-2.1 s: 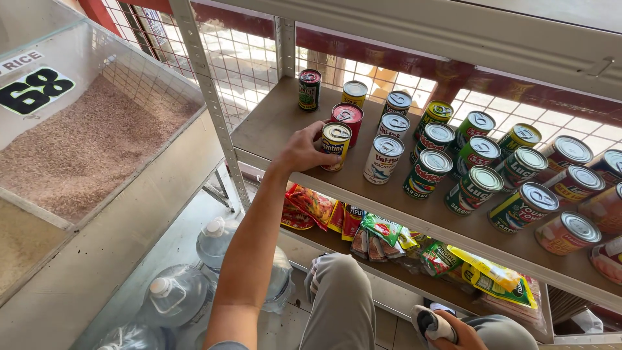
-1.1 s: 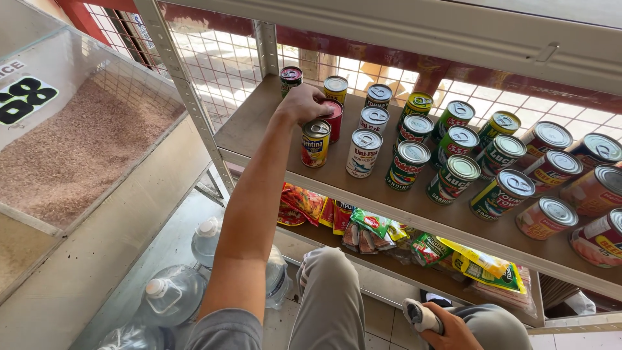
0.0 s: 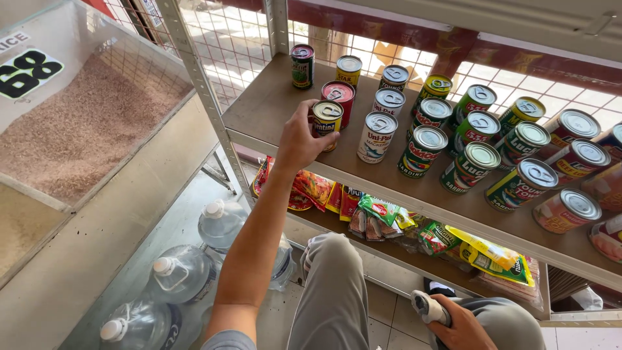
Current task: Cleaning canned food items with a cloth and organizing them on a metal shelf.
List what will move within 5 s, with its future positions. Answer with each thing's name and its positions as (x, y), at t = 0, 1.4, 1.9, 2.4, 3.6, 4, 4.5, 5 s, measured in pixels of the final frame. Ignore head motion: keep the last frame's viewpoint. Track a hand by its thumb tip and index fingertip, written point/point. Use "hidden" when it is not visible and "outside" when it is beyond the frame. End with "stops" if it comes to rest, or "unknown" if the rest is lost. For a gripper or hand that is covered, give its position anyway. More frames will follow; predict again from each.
green peas can: hidden outside outside (610, 87) (375, 265) (282, 234) (237, 248) (228, 270)
gray and white cloth: (430, 308) hidden hidden (398, 277) (391, 257) (291, 234) (252, 245) (248, 243)
left hand: (338, 138)/(318, 102) outside outside (604, 37)/outside (347, 242)/(373, 251) (254, 223)/(288, 221) (199, 239)/(246, 226) (184, 245)/(235, 231)

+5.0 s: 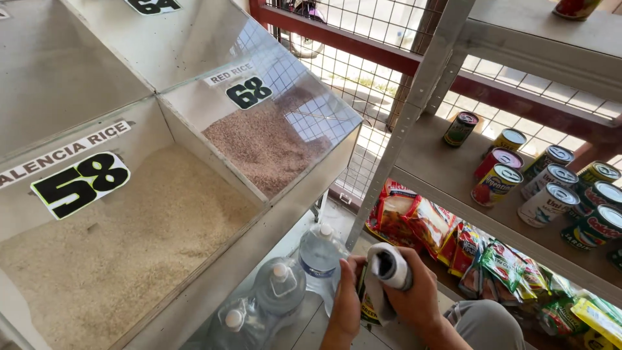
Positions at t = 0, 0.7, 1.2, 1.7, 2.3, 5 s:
green peas can: (368, 295) (345, 283) (351, 287) (348, 277) (359, 284) (413, 283)
gray and white cloth: (387, 274) (359, 266) (364, 269) (359, 274) (373, 272) (540, 327)
left hand: (337, 261)/(373, 260) (310, 257)/(348, 248) (326, 260)/(353, 253) (321, 257)/(351, 248) (339, 255)/(365, 251) (403, 262)/(416, 247)
right hand: (378, 286)/(386, 254) (361, 284)/(356, 240) (357, 289)/(360, 245) (348, 306)/(356, 243) (375, 294)/(374, 244) (535, 347)/(507, 269)

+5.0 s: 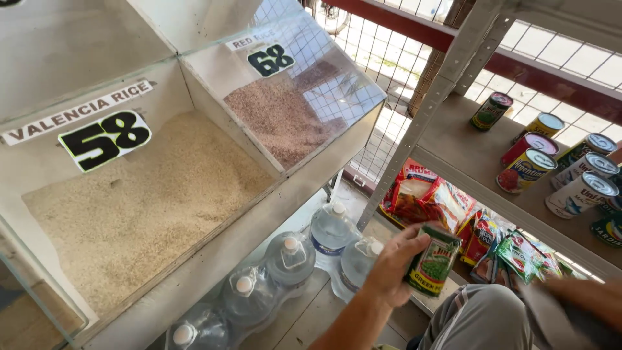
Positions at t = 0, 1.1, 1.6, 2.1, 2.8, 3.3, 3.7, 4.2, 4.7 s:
green peas can: (432, 261) (468, 279) (492, 280) (505, 271) outside outside outside outside outside
gray and white cloth: (559, 319) (498, 274) (536, 263) (541, 273) outside outside outside outside outside
left hand: (425, 239)/(439, 226) (450, 234)/(485, 247) (475, 235)/(509, 249) (485, 231)/(522, 246) outside outside outside outside outside
right hand: (549, 338)/(532, 258) (489, 273)/(512, 239) (531, 259)/(555, 238) (515, 291)/(572, 245) outside outside outside outside outside

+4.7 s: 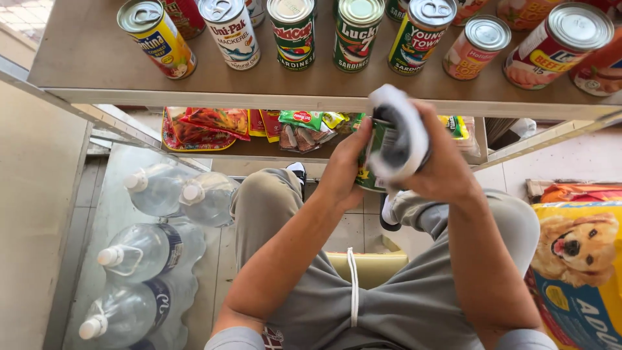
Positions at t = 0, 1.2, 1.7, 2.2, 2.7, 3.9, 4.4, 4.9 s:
green peas can: (374, 156) (378, 158) (391, 162) (386, 165) (371, 164) (379, 157) (377, 156) (373, 151)
gray and white cloth: (399, 134) (417, 120) (430, 124) (420, 127) (392, 136) (411, 112) (414, 118) (395, 134)
left hand: (361, 114)/(388, 131) (364, 123)/(386, 138) (383, 129)/(399, 142) (372, 126)/(393, 138) (357, 121)/(386, 132) (366, 119)/(383, 123) (361, 118)/(379, 129) (363, 122)/(375, 123)
right hand: (380, 170)/(401, 99) (394, 123)/(416, 98) (408, 124)/(430, 101) (392, 142)/(418, 99) (373, 173)/(398, 101) (390, 133)/(416, 95) (386, 151)/(411, 91) (372, 175)/(398, 94)

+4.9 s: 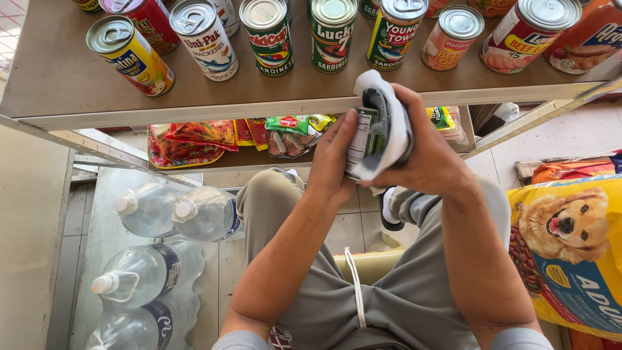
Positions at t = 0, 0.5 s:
left hand: (351, 116)/(364, 116) (358, 119)/(374, 126)
right hand: (365, 168)/(384, 84) (368, 182)/(392, 85)

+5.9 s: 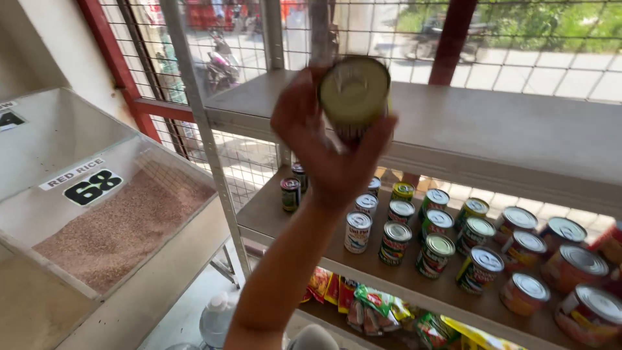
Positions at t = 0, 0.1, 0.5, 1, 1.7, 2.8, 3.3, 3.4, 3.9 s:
larger yellow Argentina can: (356, 99) (384, 183) outside outside outside outside outside outside outside
gray and white cloth: hidden outside (526, 340) outside (483, 343) outside outside outside outside
left hand: (380, 113)/(306, 82) (392, 197)/(333, 155) (468, 327)/(466, 297) (470, 321)/(482, 334) (444, 308)/(460, 312) (460, 332)/(466, 325) (452, 322)/(467, 339) (457, 324)/(471, 339) (449, 317)/(479, 345)

